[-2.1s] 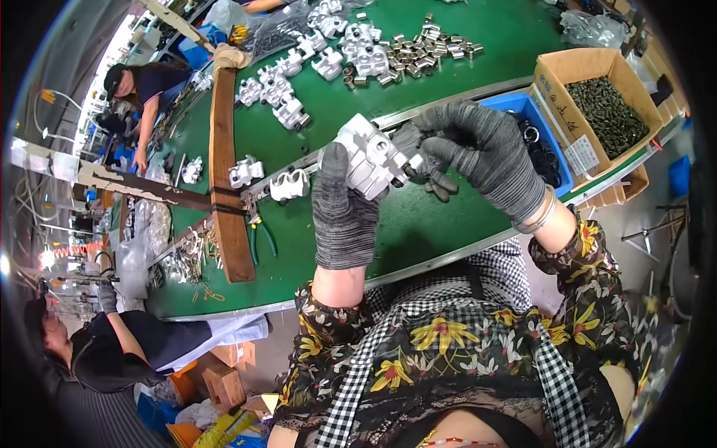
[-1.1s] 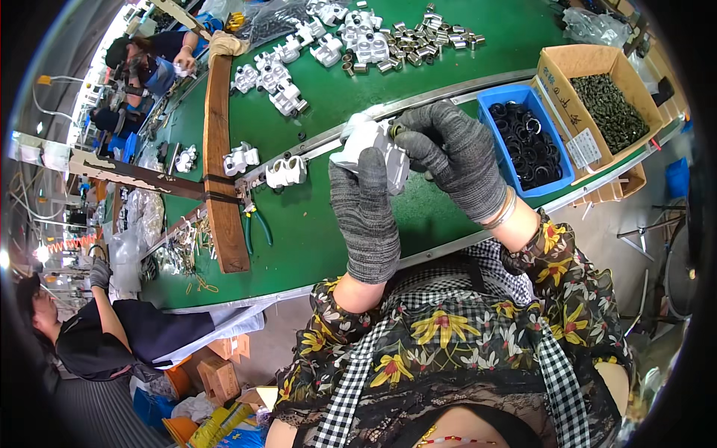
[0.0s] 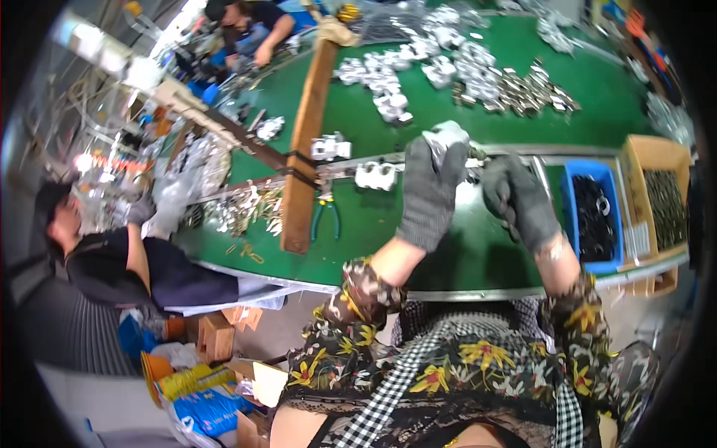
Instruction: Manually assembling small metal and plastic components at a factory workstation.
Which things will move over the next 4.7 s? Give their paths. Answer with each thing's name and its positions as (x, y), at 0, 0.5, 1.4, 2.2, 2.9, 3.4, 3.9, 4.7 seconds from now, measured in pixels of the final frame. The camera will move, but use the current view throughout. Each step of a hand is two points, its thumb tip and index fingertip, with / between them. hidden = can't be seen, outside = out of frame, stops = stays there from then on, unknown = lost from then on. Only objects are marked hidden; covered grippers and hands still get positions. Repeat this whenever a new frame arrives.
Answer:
silver twin-bore caliper body: (447, 143) (257, 113) (293, 102) stops
silver twin-bore caliper body: (350, 71) (350, 71) (367, 53) (536, 217) (506, 208) (501, 222) (509, 224) (507, 188)
black rubber seal ring: hidden hidden hidden hidden hidden hidden (609, 199) (519, 197)
left hand: (456, 149)/(442, 141) (264, 118)/(261, 118) (377, 55)/(359, 49) (518, 205)/(527, 191) (495, 212)/(487, 191) (523, 234)/(518, 207) (523, 223)/(522, 208) (507, 197)/(505, 180)
right hand: (510, 153)/(504, 186) (516, 275)/(523, 281) (510, 284)/(520, 288) (567, 215)/(550, 208) (526, 237)/(512, 228) (604, 202)/(600, 195) (607, 205)/(610, 198) (527, 216)/(536, 210)

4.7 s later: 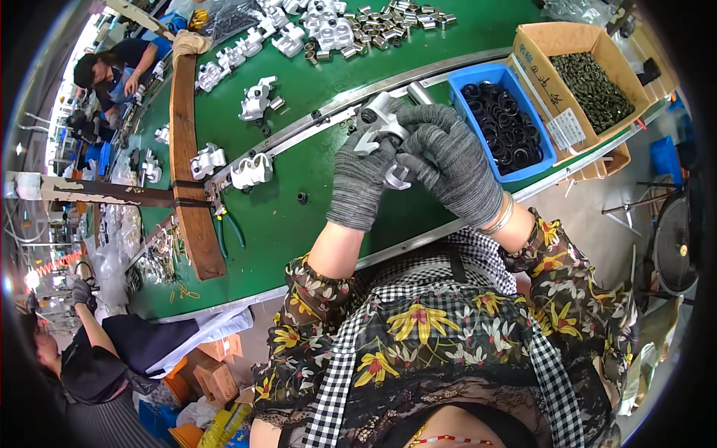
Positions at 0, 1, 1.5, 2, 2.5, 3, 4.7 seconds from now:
silver twin-bore caliper body: (383, 134) (377, 142) (385, 167) (388, 168) (384, 145) (380, 127) (356, 119)
black rubber seal ring: hidden hidden hidden (491, 127) (477, 135) (411, 143) hidden
left hand: (390, 142)/(384, 125) (394, 151)/(375, 126) (432, 177)/(398, 158) (396, 145)/(416, 148) (404, 156)/(403, 125) (405, 147)/(391, 124) (383, 109)/(379, 99)
right hand: (411, 156)/(418, 147) (409, 142)/(409, 125) (410, 168)/(416, 147) (495, 138)/(497, 130) (484, 136)/(482, 130) (418, 163)/(429, 148) (399, 139)/(409, 113)

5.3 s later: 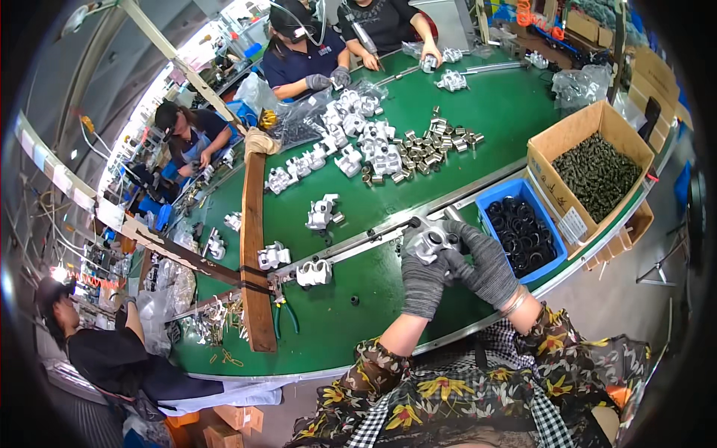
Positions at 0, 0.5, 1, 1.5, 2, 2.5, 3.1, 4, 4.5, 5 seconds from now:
silver twin-bore caliper body: (431, 241) (431, 239) (427, 267) (430, 277) (420, 241) (427, 237) (427, 238) (427, 238) (427, 238) (420, 238)
left hand: (452, 247)/(443, 237) (450, 256)/(422, 231) (429, 254)/(427, 248) (446, 279)/(418, 264) (440, 249)/(418, 223) (454, 250)/(430, 225) (415, 163)/(406, 146) (410, 188)/(404, 182) (411, 206)/(391, 184) (443, 256)/(425, 220)
right hand: (449, 254)/(453, 224) (436, 253)/(440, 222) (438, 255)/(434, 242) (436, 275)/(431, 255) (429, 229)/(431, 225) (414, 164)/(410, 155) (424, 175)/(422, 164) (409, 185)/(413, 175) (429, 187)/(428, 180) (448, 242)/(435, 238)

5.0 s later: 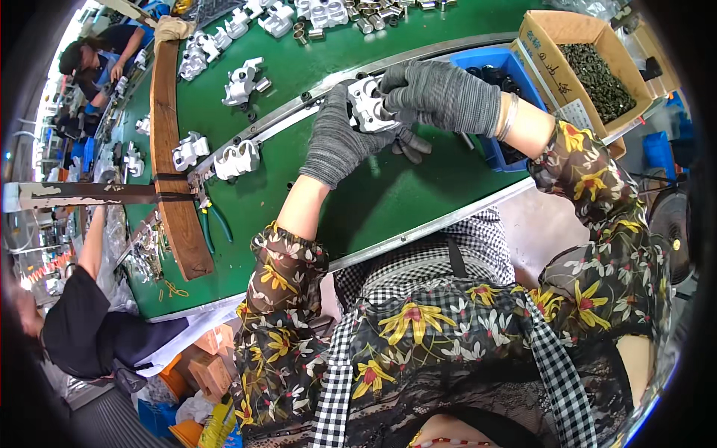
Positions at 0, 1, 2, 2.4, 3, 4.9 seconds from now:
silver twin-bore caliper body: (371, 104) (374, 104) (362, 88) (371, 90) (371, 89) (383, 80)
tapered steel punch: (460, 132) (460, 132) (402, 12) (338, 32) (369, 31) (430, 23)
shiny steel piston cup: (387, 109) (383, 109) (370, 91) (375, 92) (384, 95) hidden
shiny steel piston cup: (380, 87) (374, 88) (361, 76) hidden hidden hidden
left hand: (400, 130)/(374, 83) (393, 121)/(365, 92) (371, 97)/(357, 80) (398, 119)/(359, 82) (381, 111)/(349, 79) (396, 108)/(356, 69)
right hand: (408, 111)/(390, 105) (414, 109)/(397, 108) outside (309, 6)/(311, 32) (330, 21)/(342, 30) outside/(388, 4)

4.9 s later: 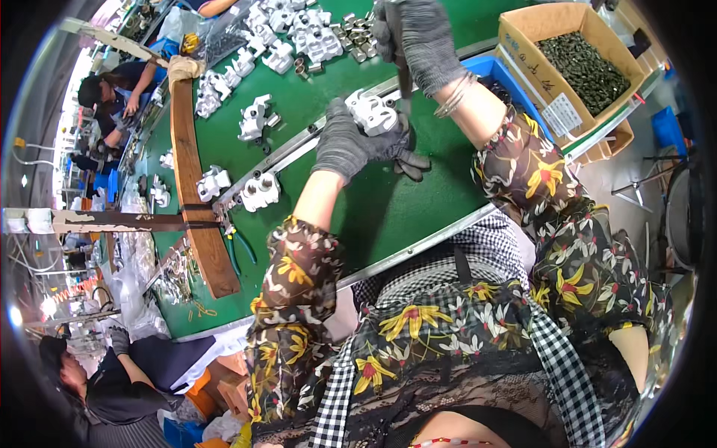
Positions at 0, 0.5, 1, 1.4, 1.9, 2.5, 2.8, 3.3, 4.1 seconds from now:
silver twin-bore caliper body: (372, 112) (345, 136) (361, 128) (361, 152) (329, 110) (303, 152) (302, 154) (304, 126) (285, 113)
tapered steel punch: (400, 56) (426, 119) stops
small dark bleeder screw: hidden hidden hidden hidden hidden (319, 128) (322, 127) (328, 106) hidden
left hand: (390, 134)/(350, 103) (360, 151)/(347, 121) (376, 127)/(350, 118) (376, 165)/(351, 136) (304, 101)/(317, 85) (301, 148)/(297, 132) (317, 153)/(297, 143) (331, 135)/(302, 126) (302, 111)/(294, 101)
right hand: (359, 30)/(364, 42) (448, 75)/(439, 57) (558, 43)/(555, 38) (556, 40)/(555, 39) (437, 51)/(438, 34) (341, 135)/(331, 121) (336, 137)/(349, 122) (351, 129)/(340, 104) (363, 99)/(375, 137)

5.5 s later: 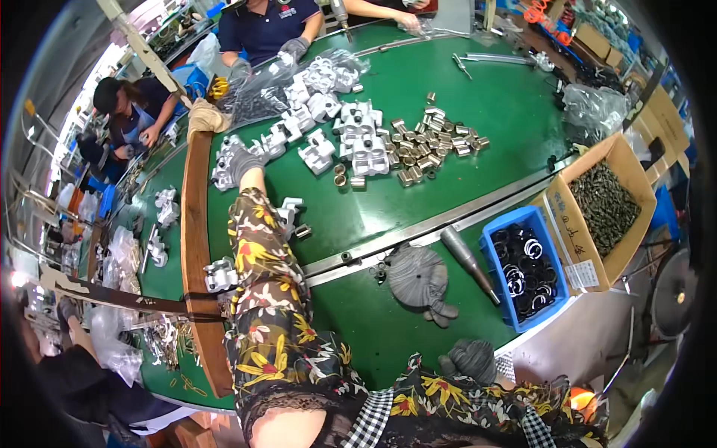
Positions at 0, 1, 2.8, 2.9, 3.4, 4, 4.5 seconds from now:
silver caliper body with bracket: (257, 152) (469, 340) (461, 266) (450, 291) (439, 297) (445, 276) (445, 264)
black rubber seal ring: hidden hidden (488, 226) (476, 243) (459, 292) (462, 299) (459, 283)
left hand: (259, 146)/(235, 141) (452, 341)/(439, 307) (465, 286)/(451, 246) (479, 300)/(453, 256) (463, 312)/(454, 270) (449, 270)/(443, 251) (451, 259)/(446, 247)
right hand: (442, 359)/(455, 361) (485, 316)/(474, 304) (487, 236)/(477, 234) (485, 248)/(479, 247) (464, 306)/(474, 290) (465, 315)/(476, 307) (465, 302)/(476, 280)

